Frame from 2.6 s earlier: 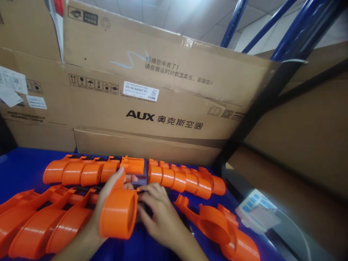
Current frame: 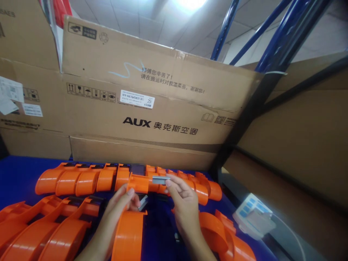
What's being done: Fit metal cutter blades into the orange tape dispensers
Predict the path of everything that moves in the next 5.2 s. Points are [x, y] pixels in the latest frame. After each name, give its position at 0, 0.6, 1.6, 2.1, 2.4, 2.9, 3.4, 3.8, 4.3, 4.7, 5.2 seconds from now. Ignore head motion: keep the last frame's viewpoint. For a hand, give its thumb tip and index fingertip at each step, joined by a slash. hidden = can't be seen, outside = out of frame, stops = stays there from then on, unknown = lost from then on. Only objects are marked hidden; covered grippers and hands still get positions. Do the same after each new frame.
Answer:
orange tape dispenser: [129, 225] [131, 226] [140, 229] [134, 229] [130, 229] [123, 228] [129, 229] [137, 233] [139, 234] [133, 233] [135, 236]
metal cutter blade: [160, 180] [158, 181] [145, 181] [142, 179] [140, 177] [137, 175] [138, 179] [142, 182] [146, 185] [139, 183] [139, 184]
black plastic roller: hidden hidden hidden hidden hidden hidden [160, 185] [150, 188] [147, 191] [138, 188] [139, 190]
left hand: [134, 186]/[135, 195] [137, 187]/[138, 196] [141, 192]/[137, 210] unknown
right hand: [166, 180]/[166, 175] [164, 182]/[164, 179] [152, 200]/[151, 177] [142, 216]/[135, 213] [131, 236]/[125, 231] [131, 230]/[129, 227] [164, 186]/[165, 181] [157, 194]/[157, 185] [155, 194]/[155, 187] [160, 188]/[157, 187] [153, 213]/[155, 213]

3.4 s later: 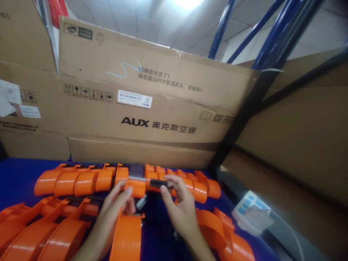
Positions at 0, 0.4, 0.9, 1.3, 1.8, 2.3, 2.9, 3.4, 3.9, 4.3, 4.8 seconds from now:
orange tape dispenser: [128, 228] [136, 231] [139, 233] [132, 232] [134, 234] [135, 234] stops
metal cutter blade: [137, 178] [140, 181] [144, 185] [138, 182] [138, 183] stops
black plastic roller: [158, 183] [149, 187] [146, 190] [137, 187] [137, 189] stops
small blue plastic cap: hidden hidden hidden hidden hidden hidden hidden [158, 194] [156, 193] [153, 194] [151, 200]
left hand: [133, 184]/[133, 189] [138, 193]/[137, 185] [140, 195]/[140, 186] [138, 198]/[138, 190] [139, 199]/[138, 190] [141, 199]/[140, 191] [141, 199]/[139, 190] [141, 198]/[139, 190] [140, 196]/[137, 186] stops
right hand: [163, 185]/[163, 179] [155, 192]/[156, 184] [153, 193]/[153, 186] [158, 186]/[156, 185] [152, 212]/[155, 212] [160, 200]/[158, 202] [159, 203]/[160, 206] [156, 192]/[156, 191] [157, 195]/[160, 195] [157, 197]/[157, 202] [152, 201]/[154, 206]

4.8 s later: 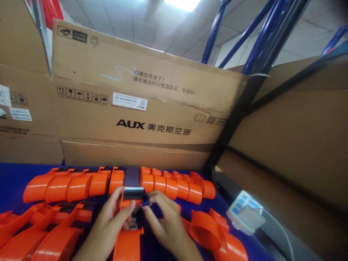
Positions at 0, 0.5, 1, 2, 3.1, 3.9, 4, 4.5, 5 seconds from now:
orange tape dispenser: [128, 236] [129, 236] [127, 238] [120, 235] [123, 245] [122, 239] [123, 238] [137, 229] [141, 222]
black plastic roller: [133, 194] [134, 196] [141, 204] hidden hidden hidden hidden hidden hidden
small blue plastic cap: [146, 203] [144, 205] [151, 211] [124, 188] [132, 197] [124, 191] [125, 192] [125, 199] [126, 199]
blue plastic guard plate: hidden hidden hidden hidden hidden [142, 204] [143, 206] [149, 194] [148, 196]
left hand: [134, 200]/[132, 190] [136, 199]/[132, 191] [143, 207]/[146, 190] [129, 190]/[134, 185] [134, 197]/[137, 188] [130, 189]/[139, 180] [131, 190]/[138, 181] [129, 198]/[126, 182] [132, 197]/[125, 180]
right hand: [147, 204]/[149, 209] [143, 208]/[146, 213] [157, 198]/[150, 183] [147, 197]/[148, 202] [155, 196]/[159, 206] [154, 186]/[149, 192] [151, 189]/[145, 190] [152, 196]/[151, 184] [147, 202]/[146, 187]

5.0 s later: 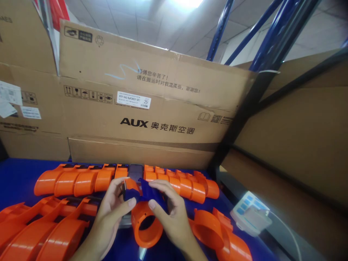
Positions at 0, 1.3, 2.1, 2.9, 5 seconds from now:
orange tape dispenser: [144, 217] [130, 194] [127, 195] [145, 197] [25, 185]
blue plastic guard plate: [151, 193] [148, 204] [145, 205] [158, 197] hidden
left hand: [136, 193]/[129, 177] [133, 199]/[128, 176] [133, 197]/[126, 181] [138, 206]/[132, 175] [36, 169]/[27, 171]
right hand: [150, 199]/[149, 184] [139, 215]/[147, 183] [137, 216]/[146, 184] [149, 213]/[156, 181] [155, 187]/[157, 170]

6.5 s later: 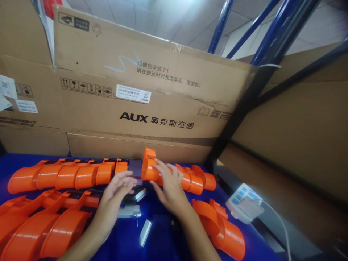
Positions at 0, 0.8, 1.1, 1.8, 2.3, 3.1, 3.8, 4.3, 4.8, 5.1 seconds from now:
orange tape dispenser: [150, 166] [123, 197] [124, 202] [129, 211] [130, 216] [140, 218] [145, 218] [135, 217] [134, 222] [133, 223]
metal cutter blade: [145, 233] [145, 233] [144, 232] [150, 190] [157, 178] [155, 179] [144, 178] [141, 175] [144, 180] [144, 180]
left hand: [132, 178]/[132, 172] [123, 175]/[124, 175] [127, 178]/[128, 176] [131, 183]/[132, 185] [132, 184]/[134, 179] [139, 188]/[140, 181] [141, 191]/[141, 183] [136, 185]/[137, 181] [137, 190]/[137, 179] [137, 189]/[136, 179]
right hand: [155, 180]/[154, 164] [151, 214]/[149, 205] [148, 227]/[150, 219] [157, 188]/[156, 189] [163, 176]/[163, 172] [160, 177]/[160, 175] [156, 190]/[158, 168] [160, 190]/[157, 166] [146, 202]/[141, 191] [143, 204]/[139, 201]

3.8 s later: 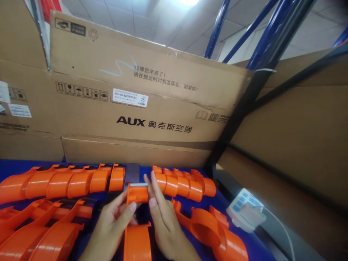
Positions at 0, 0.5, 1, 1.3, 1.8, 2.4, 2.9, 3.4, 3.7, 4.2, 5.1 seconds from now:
orange tape dispenser: [138, 233] [128, 231] [127, 238] [126, 238] [125, 236] [126, 236] [127, 234] [133, 234] [134, 234] [127, 236] [127, 234]
black plastic roller: hidden hidden hidden hidden hidden hidden [152, 185] [141, 191] [140, 193] [134, 191] [133, 191]
left hand: [136, 200]/[137, 190] [131, 193]/[132, 188] [132, 198]/[133, 186] [132, 198]/[132, 186] [131, 197]/[131, 185] [131, 197]/[132, 184] [129, 195]/[132, 187] [136, 200]/[133, 188] [136, 200]/[134, 188] [131, 198]/[128, 188] [131, 196]/[130, 191]
right hand: [152, 199]/[154, 174] [156, 199]/[154, 172] [142, 210]/[138, 199] [139, 212]/[134, 209] [134, 224]/[129, 223] [133, 224]/[132, 223] [153, 188]/[151, 179] [149, 195]/[147, 188] [148, 197]/[145, 189] [154, 192]/[153, 196] [149, 195]/[149, 194]

